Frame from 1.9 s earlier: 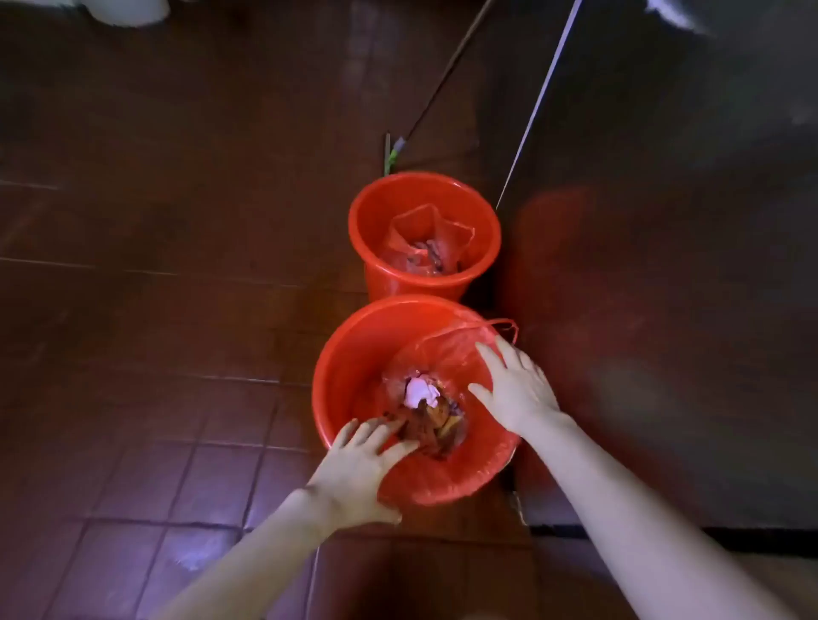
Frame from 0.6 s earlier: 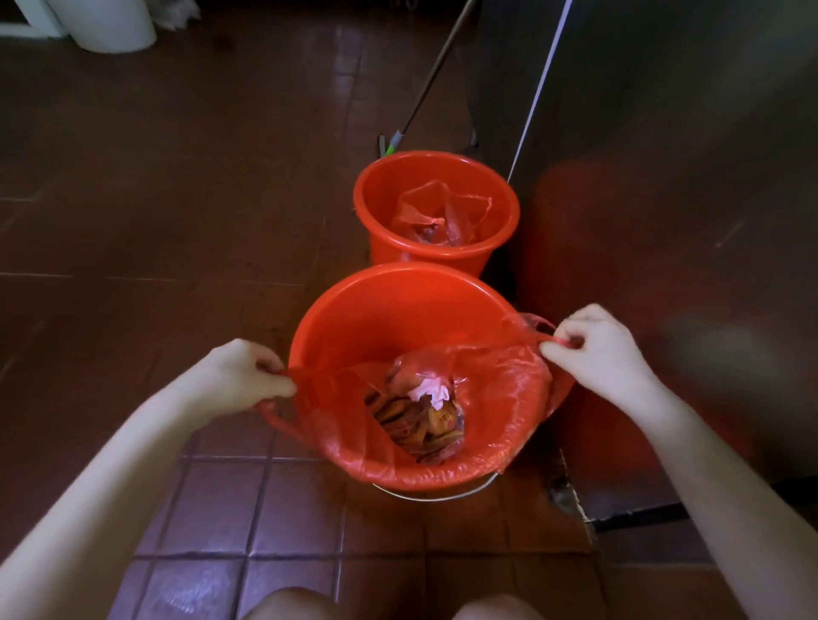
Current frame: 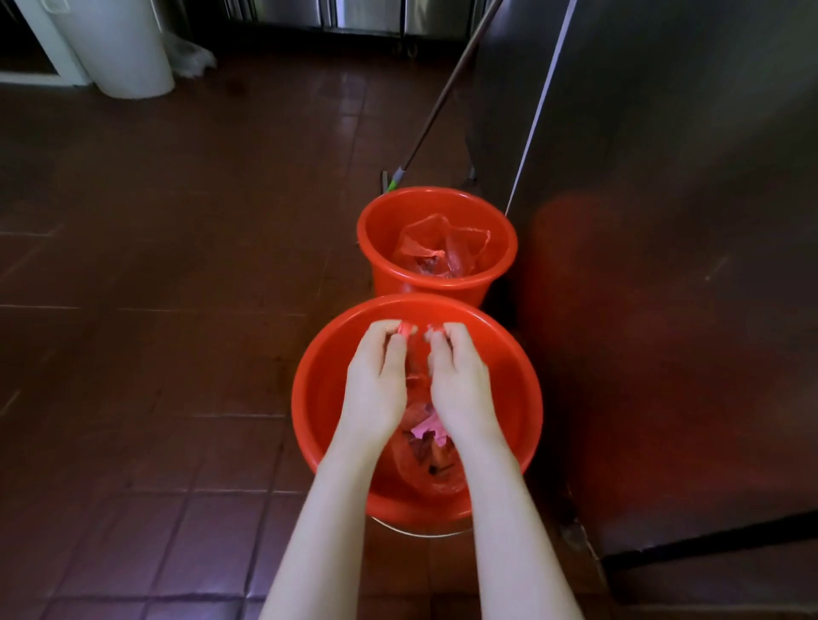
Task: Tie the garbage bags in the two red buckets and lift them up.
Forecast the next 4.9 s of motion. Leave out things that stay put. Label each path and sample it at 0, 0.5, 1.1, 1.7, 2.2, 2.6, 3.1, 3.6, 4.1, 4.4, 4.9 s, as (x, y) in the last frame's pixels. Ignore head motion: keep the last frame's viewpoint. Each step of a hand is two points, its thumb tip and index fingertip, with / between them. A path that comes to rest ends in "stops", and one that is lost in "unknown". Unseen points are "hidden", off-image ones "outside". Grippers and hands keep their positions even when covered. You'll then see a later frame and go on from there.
red bucket with wire handle: (417, 412) (417, 412) (417, 412) (417, 412) (417, 412) (417, 412) (417, 412) (417, 412) (417, 412) (399, 412) (258, 379)
red garbage bag: (424, 435) (418, 435) (416, 438) (421, 438) (416, 429) (407, 427) (409, 440) (415, 447) (261, 312) stops
left hand: (395, 334)/(417, 331) (393, 360)/(408, 351) (399, 375)/(415, 387) (404, 374)/(381, 395) (392, 352)/(397, 366) (324, 343)/(321, 367) (299, 415)/(303, 419) (317, 409)/(330, 394) (338, 469)/(346, 429) (352, 530)/(353, 507) (259, 474)/(262, 463)
right hand: (435, 332)/(425, 338) (424, 359)/(416, 374) (408, 376)/(405, 377) (411, 391)/(400, 371) (425, 363)/(430, 383) (462, 351)/(462, 364) (456, 411)/(477, 422) (455, 419)/(457, 412) (497, 461)/(504, 411) (480, 486)/(507, 405) (411, 353)/(419, 328)

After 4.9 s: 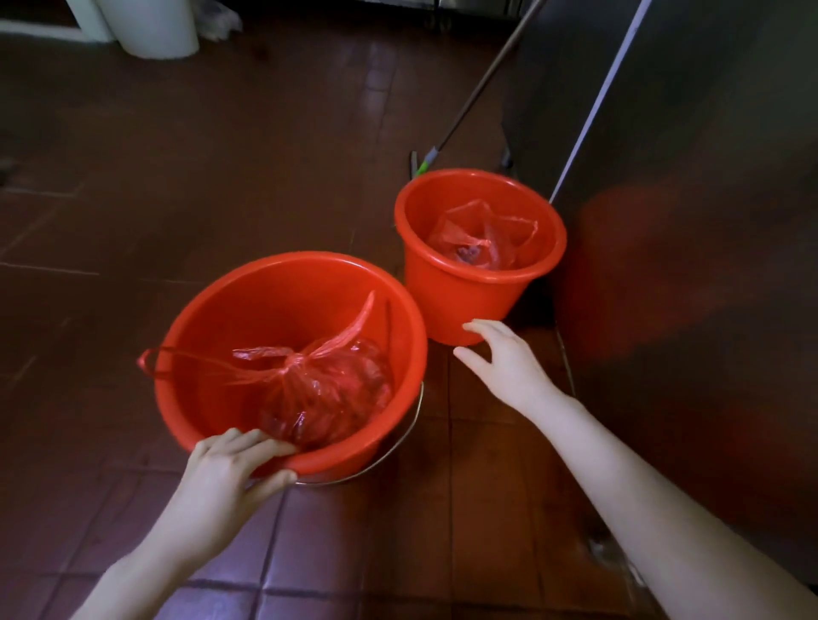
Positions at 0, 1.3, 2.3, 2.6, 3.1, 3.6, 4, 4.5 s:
red bucket with wire handle: (294, 367) (280, 281) stops
red bucket: (477, 249) (490, 311) (460, 426) stops
red garbage bag: (479, 239) (479, 239) (479, 239) (440, 433) (436, 433) (433, 450) (425, 459) (429, 458)
left hand: (297, 472)/(296, 459) (330, 319)/(318, 313) (386, 449)/(356, 460) (428, 442)/(409, 427) (451, 370)/(454, 365) (416, 403)/(437, 376) (419, 415)/(451, 378) (445, 417)/(451, 412)
right hand: (458, 350)/(465, 323) (438, 356)/(440, 340) (523, 510)/(514, 520) (499, 457)/(524, 434) (498, 366)/(486, 361) (479, 408)/(470, 393) (454, 416)/(450, 411) (449, 417)/(447, 412)

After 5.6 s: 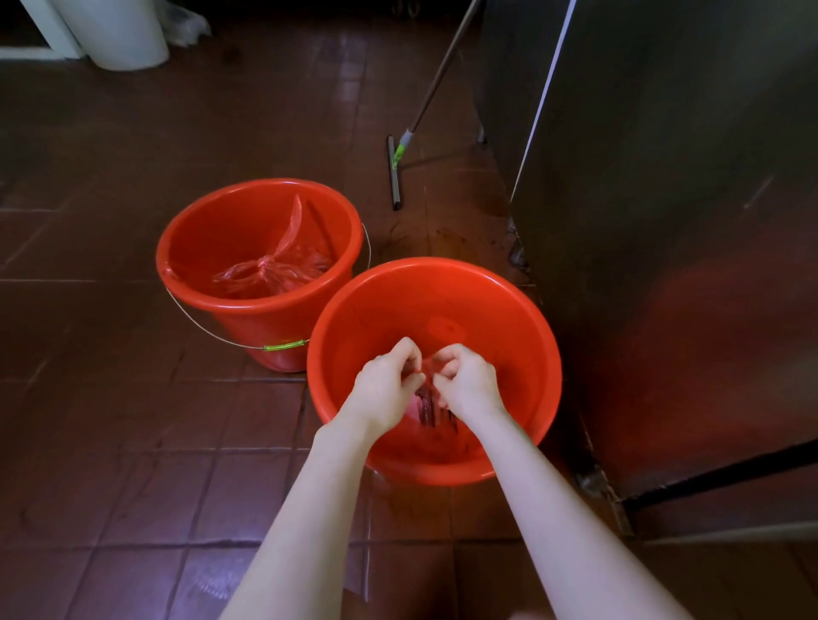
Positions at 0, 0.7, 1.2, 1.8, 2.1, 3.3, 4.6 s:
red garbage bag: (275, 275) (275, 275) (275, 275) (275, 275) (275, 275) (275, 275) (277, 402)
red garbage bag: (428, 412) (428, 403) (433, 378) (444, 378) (437, 384) (423, 395) (453, 370)
left hand: (418, 375)/(414, 369) (404, 349)/(402, 356) (380, 279)/(379, 287) (394, 294)/(392, 287) (392, 265)/(398, 266) (361, 427)/(352, 385) (250, 382)/(245, 362)
right hand: (439, 374)/(432, 365) (433, 364)/(422, 361) (506, 305)/(513, 331) (480, 306)/(469, 315) (510, 257)/(500, 267) (443, 367)/(455, 366) (470, 349)/(479, 348)

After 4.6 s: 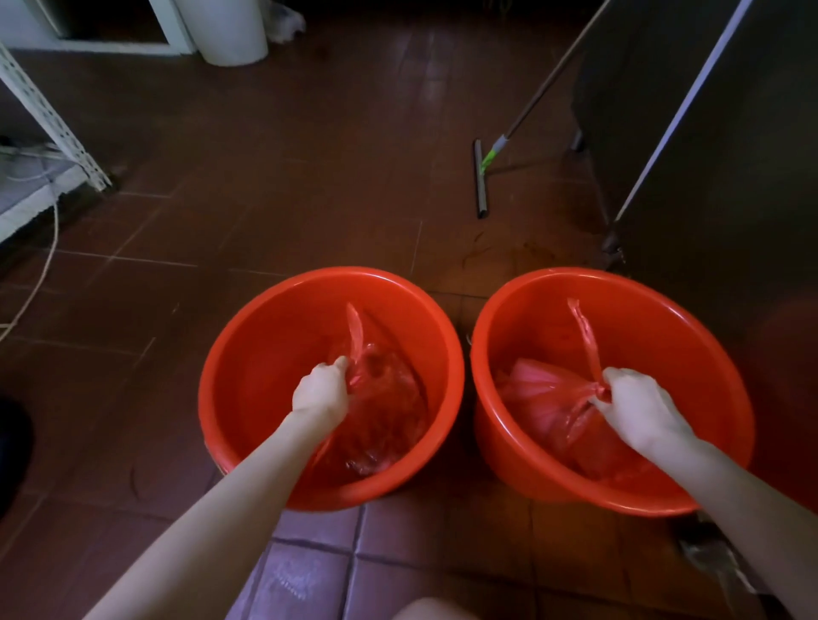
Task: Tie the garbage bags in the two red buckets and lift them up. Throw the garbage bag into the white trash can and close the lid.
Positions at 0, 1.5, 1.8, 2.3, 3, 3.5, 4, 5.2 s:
red garbage bag: (371, 415) hidden hidden outside outside outside outside outside
red garbage bag: (571, 415) outside outside outside outside outside outside (333, 57)

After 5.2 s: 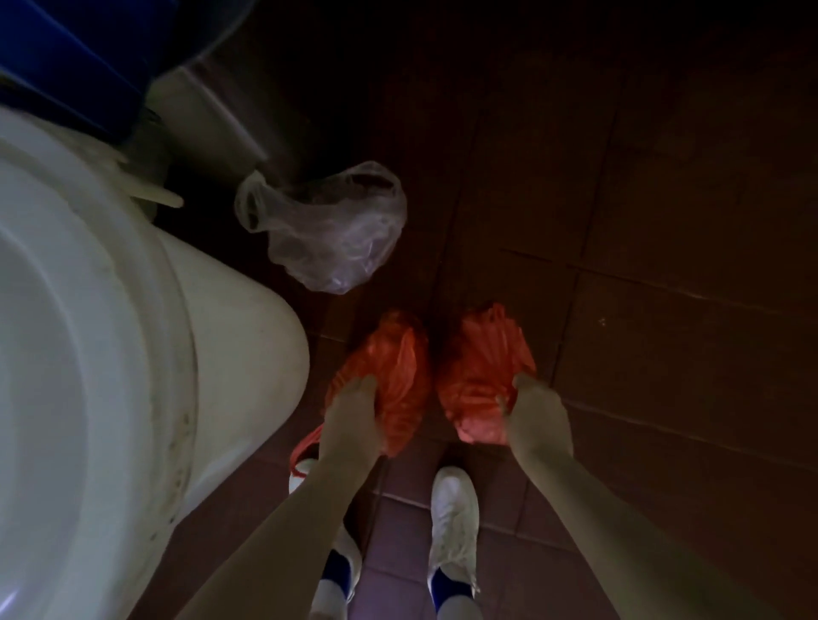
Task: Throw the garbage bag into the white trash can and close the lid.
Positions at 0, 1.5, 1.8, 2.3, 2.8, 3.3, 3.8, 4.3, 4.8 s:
red garbage bag: (387, 381) (304, 393) stops
red garbage bag: (486, 375) hidden hidden (330, 544) stops
round white trash can lid: (58, 371) (58, 371) (96, 387) (26, 484) outside outside (255, 539) (249, 562) (249, 562)
left hand: (378, 412)/(375, 388) outside outside outside outside outside outside outside outside
right hand: (512, 399)/(510, 394) outside outside outside outside outside outside outside outside

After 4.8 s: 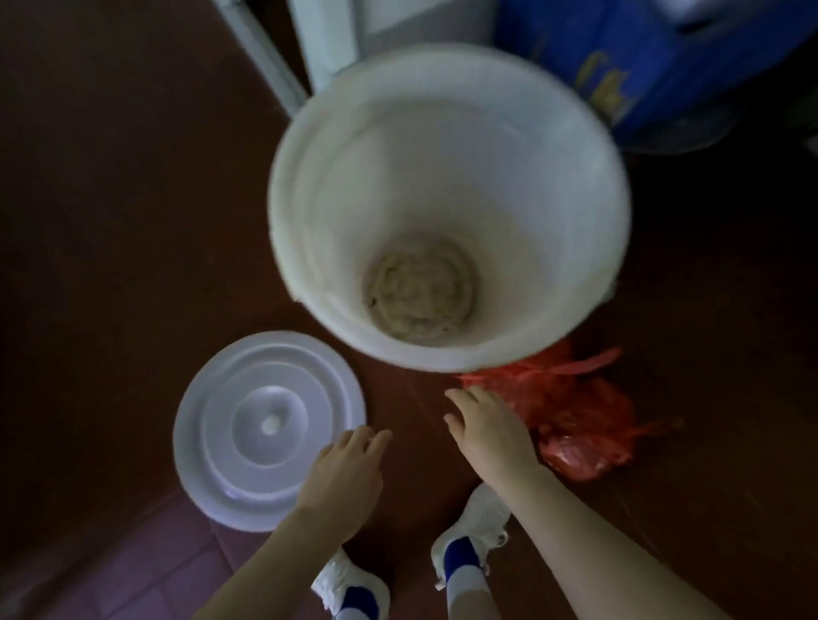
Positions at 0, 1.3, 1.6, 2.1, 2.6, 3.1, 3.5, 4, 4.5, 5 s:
red garbage bag: (527, 387) (510, 382) (525, 382) (589, 401) (705, 223) (437, 165) (396, 248) (402, 255) (395, 270) (395, 270)
red garbage bag: (588, 432) (592, 427) (597, 429) (697, 482) outside (567, 169) (469, 264) (462, 268) (461, 276) (461, 276)
left hand: (375, 462)/(392, 419) (519, 379)/(538, 364) (539, 384)/(551, 378) (666, 396)/(681, 373) outside (480, 78)/(501, 41) (394, 198)/(407, 188) (407, 218)/(410, 205) (348, 212)/(349, 203) (230, 441)/(217, 428)
right hand: (447, 408)/(445, 382) (600, 444)/(616, 422) (626, 453)/(628, 437) (791, 504)/(794, 475) outside (741, 42)/(732, 5) (511, 209)/(498, 199) (481, 221)/(477, 208) (483, 237)/(472, 228) (336, 364)/(319, 352)

